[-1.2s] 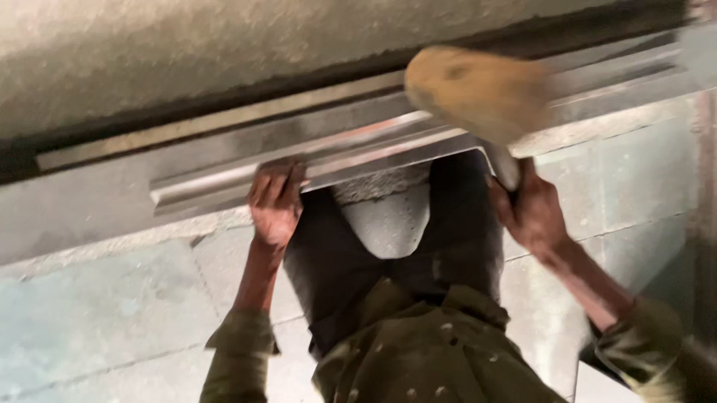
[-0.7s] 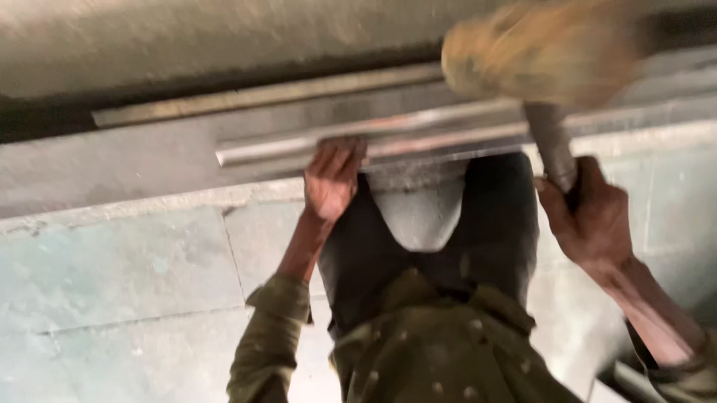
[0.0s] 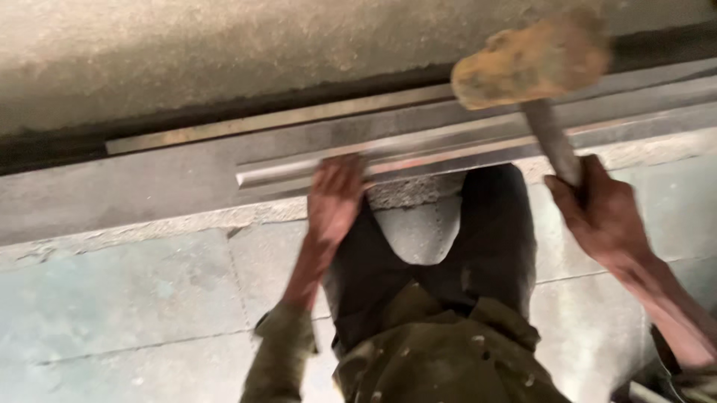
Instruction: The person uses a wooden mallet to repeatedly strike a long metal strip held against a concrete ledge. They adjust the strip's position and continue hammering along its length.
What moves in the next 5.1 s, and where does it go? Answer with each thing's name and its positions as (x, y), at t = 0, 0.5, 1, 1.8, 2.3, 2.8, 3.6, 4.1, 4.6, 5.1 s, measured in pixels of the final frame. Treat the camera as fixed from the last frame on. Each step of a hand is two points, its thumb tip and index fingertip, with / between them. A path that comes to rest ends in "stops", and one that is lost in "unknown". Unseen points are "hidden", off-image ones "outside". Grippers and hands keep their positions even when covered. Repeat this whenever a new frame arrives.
wooden mallet: (536, 90) (536, 95) (406, 140) (410, 82) (335, 130) (296, 105) (662, 117) outside (704, 113) (606, 260)
long shiny folded metal strip: (493, 139) (481, 140) (471, 137) (475, 138) (460, 140) (465, 161) (430, 134) (483, 135) (478, 138) (430, 72)
left hand: (361, 187)/(356, 162) (277, 182)/(289, 167) (308, 188)/(305, 166) (366, 179)/(362, 164) (398, 186)/(401, 173) (392, 171)/(390, 165) (401, 138)/(393, 97) (488, 151)/(499, 116) (475, 155)/(487, 120) (391, 83)/(366, 72)
right hand: (551, 187)/(574, 192) (523, 188)/(543, 187) (461, 189)/(480, 179) (461, 164)/(481, 152) (379, 172)/(391, 143) (370, 150)/(392, 124) (633, 204)/(640, 215) outside/(702, 240) (682, 191)/(698, 195) (571, 293)/(561, 306)

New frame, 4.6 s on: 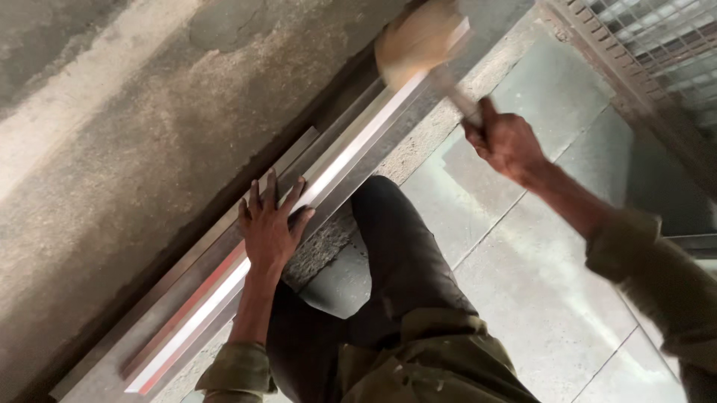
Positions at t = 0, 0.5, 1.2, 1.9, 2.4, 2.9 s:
wooden mallet: (431, 65) (499, 191) (446, 146) (453, 187) stops
long shiny folded metal strip: (308, 199) (238, 177) (175, 243) hidden hidden hidden
left hand: (317, 213)/(303, 181) (210, 214)/(189, 218) (206, 226)/(195, 218) unknown
right hand: (474, 124)/(491, 115) (500, 234)/(503, 249) (452, 200)/(461, 190) (487, 290)/(479, 276) (531, 389)/(523, 384) outside

